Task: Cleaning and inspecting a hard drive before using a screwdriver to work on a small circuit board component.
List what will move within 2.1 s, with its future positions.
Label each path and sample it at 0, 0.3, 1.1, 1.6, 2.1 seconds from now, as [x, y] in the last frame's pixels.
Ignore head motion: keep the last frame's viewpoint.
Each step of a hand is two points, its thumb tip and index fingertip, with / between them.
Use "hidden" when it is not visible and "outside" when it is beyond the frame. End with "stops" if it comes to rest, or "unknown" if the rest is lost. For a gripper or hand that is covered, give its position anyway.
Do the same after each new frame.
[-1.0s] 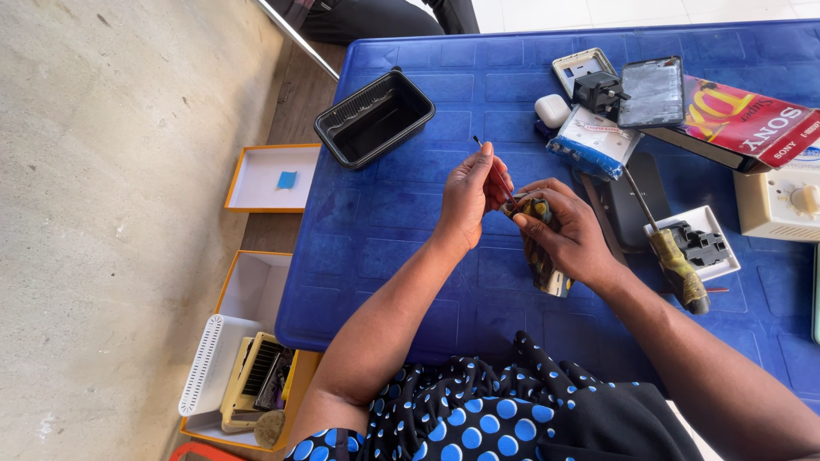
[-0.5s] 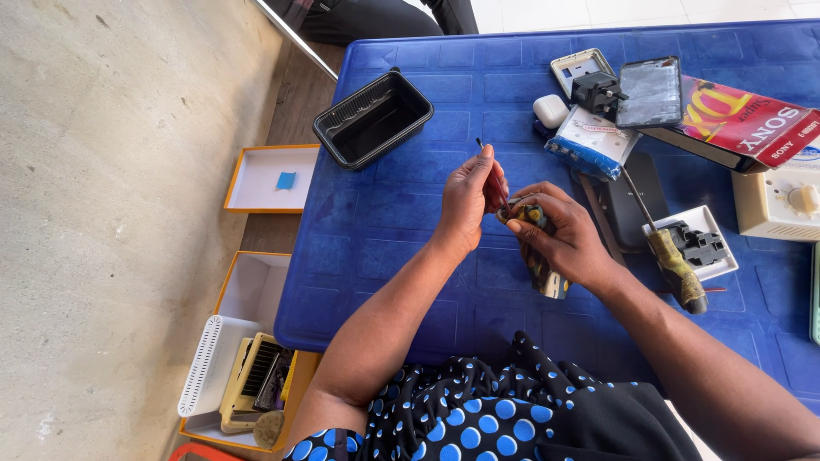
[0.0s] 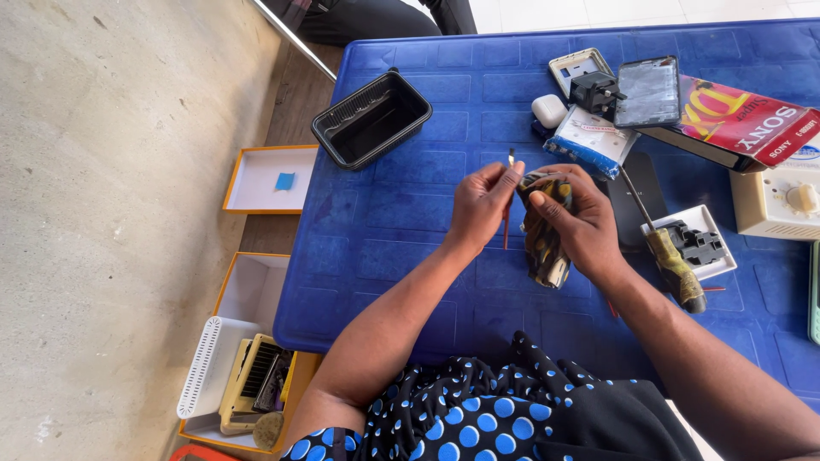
thin red wire with black tip: [509, 200] [514, 203] [493, 190] [504, 197] [504, 201]
yellow and black patterned cloth: [546, 234] [542, 240] [535, 263] stops
left hand: [514, 163]/[509, 195] [520, 170]/[521, 201] [493, 155]/[498, 191] [508, 164]/[510, 199] [513, 168]/[508, 205]
right hand: [536, 197]/[533, 185] [528, 206]/[529, 195] [504, 253]/[502, 237] [518, 230]/[519, 215] [512, 241]/[514, 224]

